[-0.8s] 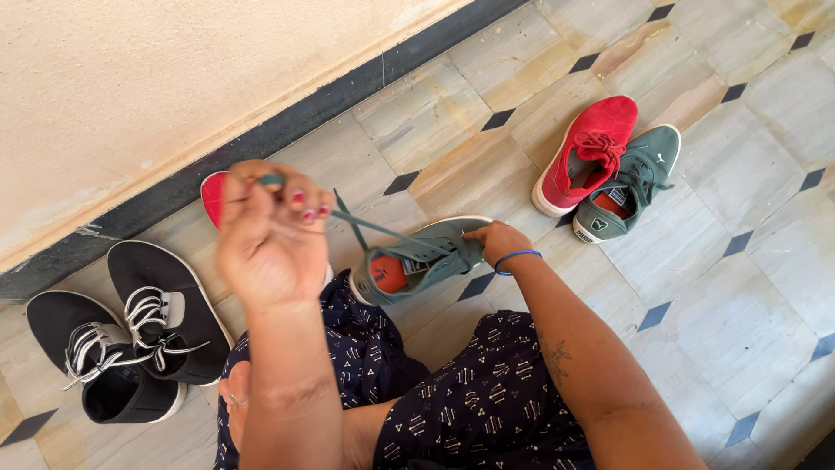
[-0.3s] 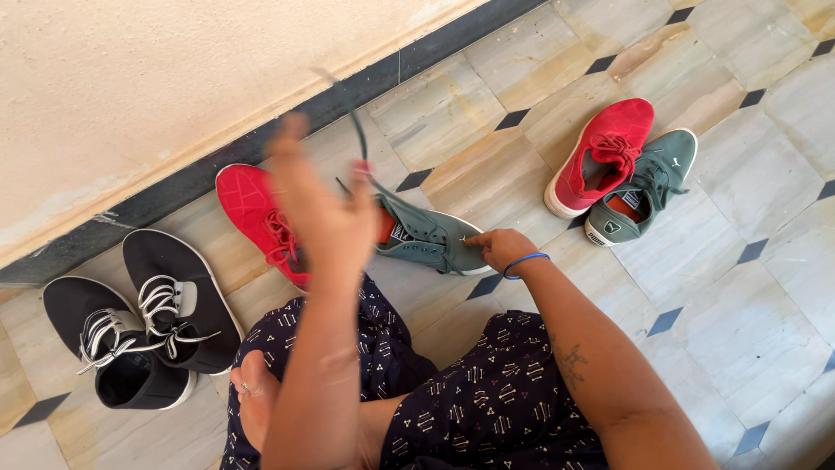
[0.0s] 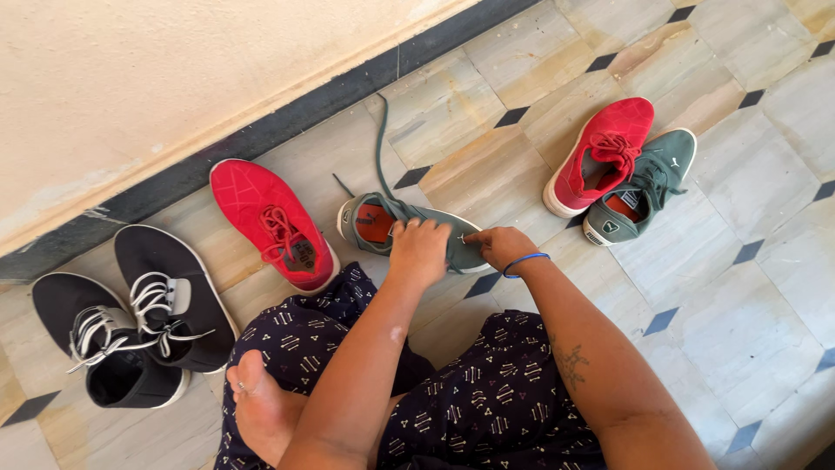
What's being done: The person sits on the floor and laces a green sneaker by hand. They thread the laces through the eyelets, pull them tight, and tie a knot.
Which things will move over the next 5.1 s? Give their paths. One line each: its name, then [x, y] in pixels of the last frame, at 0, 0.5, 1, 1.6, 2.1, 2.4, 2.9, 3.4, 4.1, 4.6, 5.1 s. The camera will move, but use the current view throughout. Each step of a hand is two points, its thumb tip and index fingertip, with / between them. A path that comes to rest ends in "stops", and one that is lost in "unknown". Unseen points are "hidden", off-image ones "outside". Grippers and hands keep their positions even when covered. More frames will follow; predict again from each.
green sneaker: [411, 235] [409, 240] [425, 228] [426, 243] [427, 242] [429, 233] [428, 240] [424, 249] stops
green shoelace: [382, 180] [382, 180] [403, 209] [427, 215] [428, 216] [439, 208] [438, 214] [438, 215] [423, 249] [388, 239] [388, 241]
left hand: [439, 252]/[442, 231] [440, 261]/[426, 252] [448, 233]/[434, 231] [428, 245]/[443, 231] [433, 239]/[429, 238] [424, 208]/[429, 213] [414, 201]/[418, 208] [416, 208]/[420, 213] [406, 230]/[394, 221] [441, 265]/[443, 253] [436, 255]/[428, 260]
right hand: [487, 252]/[465, 239] [472, 248]/[463, 238] [463, 239]/[466, 231] [487, 213]/[493, 205] [492, 228]/[496, 227] [490, 238]/[492, 231] [480, 252]/[479, 246] [472, 259]/[473, 256] [476, 251]/[472, 243] [460, 257]/[471, 262] [467, 253]/[463, 241]

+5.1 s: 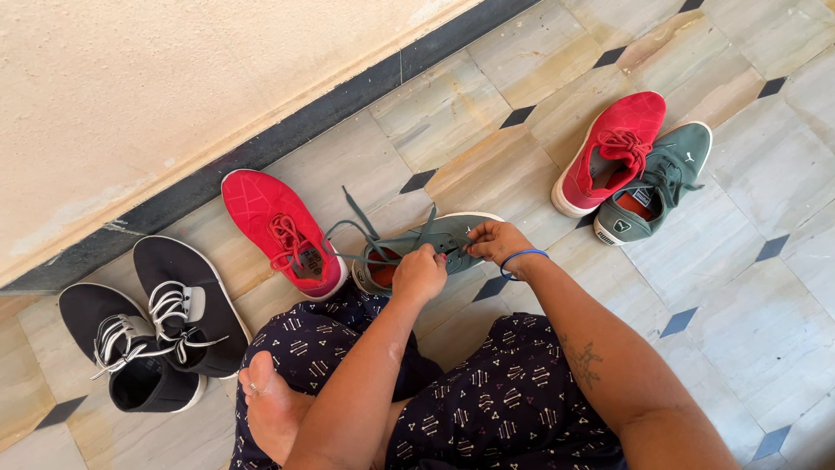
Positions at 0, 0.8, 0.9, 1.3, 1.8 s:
left hand: [442, 255]/[434, 260] [442, 268]/[445, 271] [435, 268]/[445, 268] [437, 268]/[447, 266] [415, 289]/[419, 287]

